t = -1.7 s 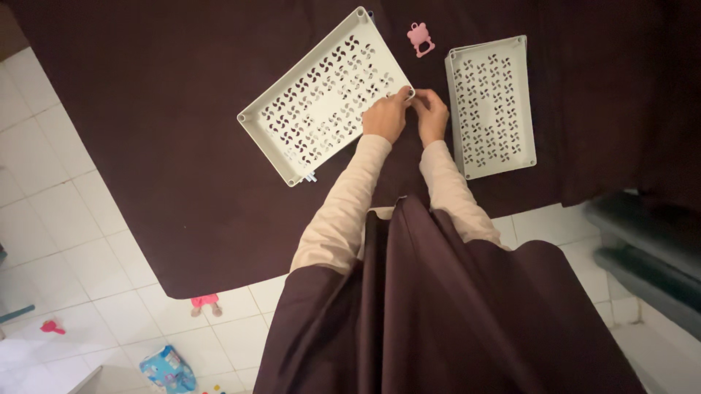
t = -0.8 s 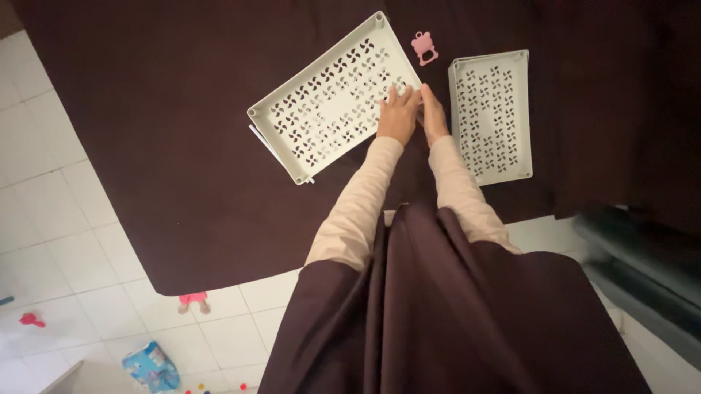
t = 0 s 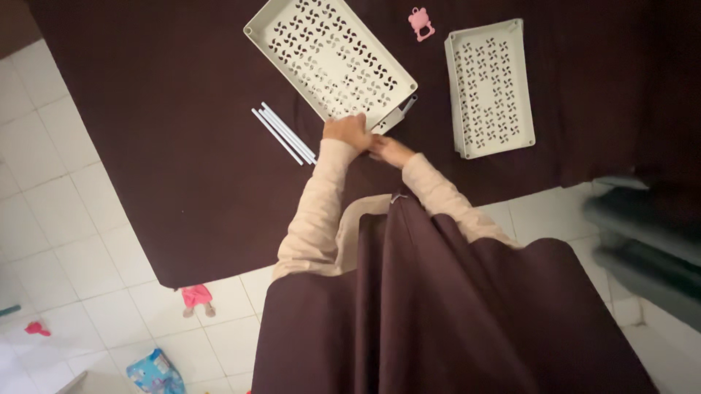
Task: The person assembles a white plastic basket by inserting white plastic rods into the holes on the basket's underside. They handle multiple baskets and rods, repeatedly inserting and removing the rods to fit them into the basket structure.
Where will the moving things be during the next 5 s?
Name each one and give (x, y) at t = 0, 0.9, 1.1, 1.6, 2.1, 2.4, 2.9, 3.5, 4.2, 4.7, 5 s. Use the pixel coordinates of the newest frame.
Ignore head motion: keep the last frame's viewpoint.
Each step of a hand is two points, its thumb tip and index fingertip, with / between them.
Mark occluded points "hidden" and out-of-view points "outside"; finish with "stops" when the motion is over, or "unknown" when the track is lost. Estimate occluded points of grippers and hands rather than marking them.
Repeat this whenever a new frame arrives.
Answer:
two-tier white basket rack: (331, 59) (325, 73) (341, 72) (313, 81) (301, 79) (300, 80) (325, 73) (328, 74) (335, 83) (339, 83) (330, 92)
left hand: (366, 131)/(360, 128) (395, 111)/(398, 97) (405, 127)/(410, 112) (378, 119)/(382, 105) (360, 113)/(361, 96) (360, 112)/(365, 94) (383, 128)/(393, 110) (343, 119)/(306, 110) (336, 139)/(332, 142) (334, 136)/(333, 136) (319, 128)/(287, 120)
right hand: (365, 138)/(357, 136) (403, 109)/(405, 102) (408, 106)/(408, 99) (390, 108)/(390, 102) (376, 104)/(377, 95) (379, 103)/(379, 95) (396, 118)/(398, 110) (399, 105)/(398, 101) (398, 102)/(395, 105) (397, 99)/(395, 103) (371, 142)/(366, 146)

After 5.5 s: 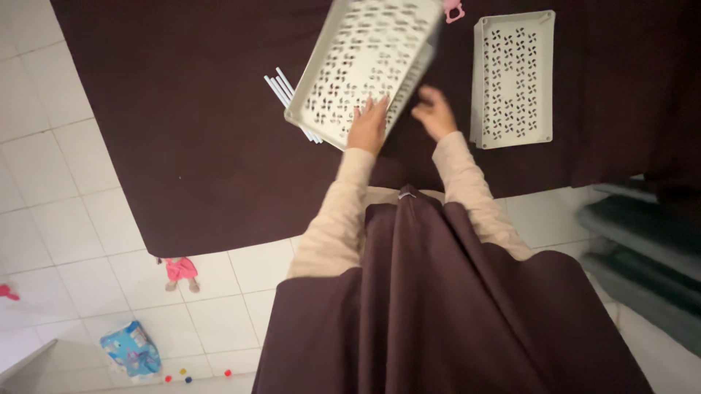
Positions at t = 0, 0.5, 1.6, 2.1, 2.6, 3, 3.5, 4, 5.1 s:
two-tier white basket rack: (364, 63) (406, 83) (382, 97) (381, 94) (390, 101) (379, 110) (378, 111) (388, 112) (389, 76)
left hand: (382, 117)/(387, 96) (356, 112)/(366, 101) (403, 58)/(399, 50) (407, 71)/(394, 63) (368, 96)/(354, 95) (413, 60)/(401, 58) (424, 67)/(409, 76) (392, 99)/(397, 59) (439, 130)/(438, 104)
right hand: (410, 107)/(419, 81) (431, 101)/(439, 93) (425, 94)/(425, 88) (416, 98)/(417, 95) (451, 86)/(459, 75) (416, 109)/(414, 102) (416, 104)/(413, 105) (420, 109)/(419, 61) (446, 106)/(453, 109)

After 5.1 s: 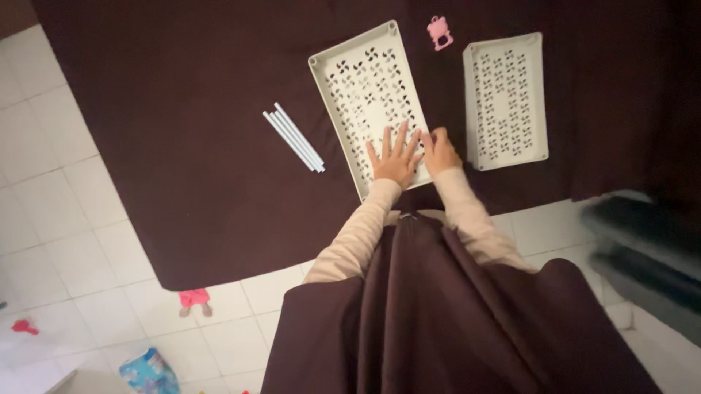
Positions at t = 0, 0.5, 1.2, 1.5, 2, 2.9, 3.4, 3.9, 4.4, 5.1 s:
two-tier white basket rack: (370, 109) (377, 110) (354, 89) (359, 97) (364, 92) (359, 80) (337, 70) (370, 105) (348, 88) (362, 98)
left hand: (420, 158)/(418, 133) (425, 161)/(424, 135) (333, 133)/(333, 135) (337, 143)/(337, 142) (341, 138)/(338, 135) (339, 132)/(339, 132) (332, 134)/(287, 142) (297, 139)/(286, 113) (346, 121)/(314, 117) (340, 143)/(336, 133)
right hand: (425, 134)/(433, 136) (435, 136)/(436, 137) (408, 105)/(412, 112) (409, 118)/(415, 122) (415, 113)/(420, 119) (414, 107)/(415, 111) (348, 125)/(360, 124) (439, 89)/(467, 77) (400, 128)/(413, 122) (425, 106)/(423, 113)

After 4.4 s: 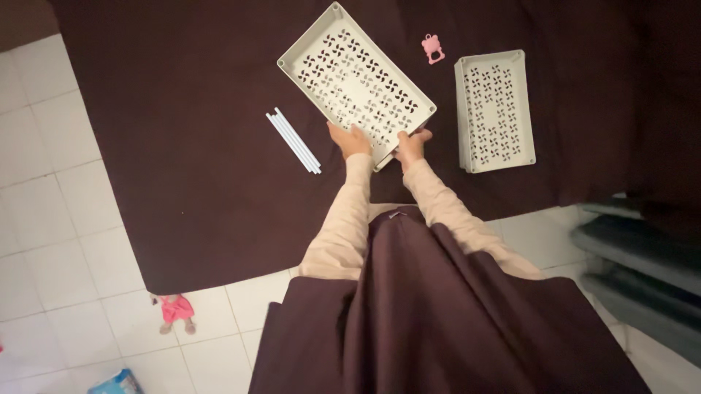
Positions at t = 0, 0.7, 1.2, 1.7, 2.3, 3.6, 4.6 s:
two-tier white basket rack: (357, 88) (368, 98) (369, 104) (362, 95) (360, 96) outside outside
left hand: (353, 120)/(323, 115) (346, 139)/(342, 132) (350, 147)/(340, 138) (345, 136)/(339, 136) (343, 138)/(341, 139) (297, 24)/(291, 12) outside
right hand: (402, 129)/(414, 125) (425, 109)/(422, 119) (417, 116)/(418, 122) (416, 113)/(416, 119) (410, 112)/(410, 116) (374, 13)/(370, 2) outside

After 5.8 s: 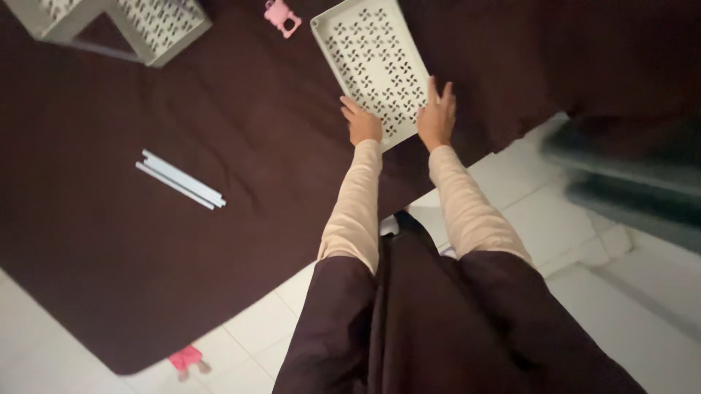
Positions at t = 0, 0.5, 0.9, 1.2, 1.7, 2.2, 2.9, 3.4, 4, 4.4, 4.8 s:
white perforated basket: (372, 68) (368, 82) (329, 108) (307, 117) (314, 113) (314, 113) (314, 113) (314, 113) (314, 113) (325, 106) (316, 119)
white plastic rod: hidden hidden hidden hidden hidden hidden (281, 140) (319, 152) (304, 187) (312, 191) (310, 180)
white plastic rod: (175, 186) (175, 186) (175, 186) (175, 186) (175, 186) (204, 173) (235, 158) (288, 170) (296, 165) (303, 160) (238, 175)
left hand: (371, 114)/(344, 98) (357, 143)/(350, 126) (332, 164)/(326, 152) (307, 167)/(299, 157) (280, 165)/(277, 166) (249, 180)/(232, 188) (275, 169)/(271, 171) (321, 177)/(318, 174) (331, 175)/(327, 174) (333, 173)/(329, 171) (281, 179)/(272, 172)
right hand: (422, 109)/(433, 78) (439, 115)/(430, 96) (403, 119)/(391, 105) (376, 129)/(363, 114) (304, 148)/(296, 138) (262, 170)/(253, 154) (294, 152)/(294, 146) (326, 169)/(326, 165) (325, 177)/(319, 180) (332, 177)/(327, 177) (338, 157)/(322, 146)

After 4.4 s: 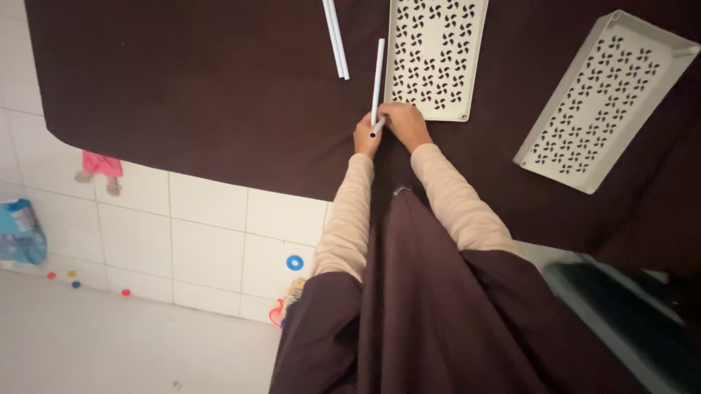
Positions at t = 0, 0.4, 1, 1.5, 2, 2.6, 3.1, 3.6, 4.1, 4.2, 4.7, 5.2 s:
white perforated basket: (435, 50) (434, 62) (428, 52) (425, 61) (421, 53) (422, 49) (435, 32) (426, 51) (384, 75) (400, 73) (442, 52) (442, 52)
white plastic rod: (379, 126) (404, 124) (404, 124) (404, 124) (404, 124) (404, 124) (404, 124) (397, 135) (442, 135) (457, 134) (518, 110) (518, 110)
white plastic rod: (378, 81) (342, 47) (513, 80) (490, 128) (490, 132) (487, 126) (479, 110) (488, 109) (496, 99) (510, 86) (542, 15) (542, 15)
pair of white plastic rods: (336, 38) (336, 38) (336, 38) (336, 38) (336, 38) (336, 38) (336, 38) (336, 38) (336, 38) (336, 38) (336, 38) (313, 19)
left hand: (383, 114)/(379, 108) (360, 86)/(359, 71) (476, 105)/(466, 79) (450, 113)/(451, 116) (448, 117)/(449, 117) (447, 114)/(446, 119) (450, 119)/(455, 97) (396, 126)/(396, 121) (453, 119)/(451, 109) (463, 125)/(465, 106) (399, 100)/(396, 88) (342, 74)/(342, 69)
right hand: (385, 120)/(381, 116) (416, 114)/(413, 89) (475, 102)/(481, 93) (468, 114)/(475, 112) (461, 116)/(472, 116) (476, 116)/(472, 114) (466, 105)/(505, 80) (484, 94)/(482, 93) (436, 123)/(438, 107) (457, 121)/(457, 110) (491, 96)/(538, 108) (344, 62)/(345, 48)

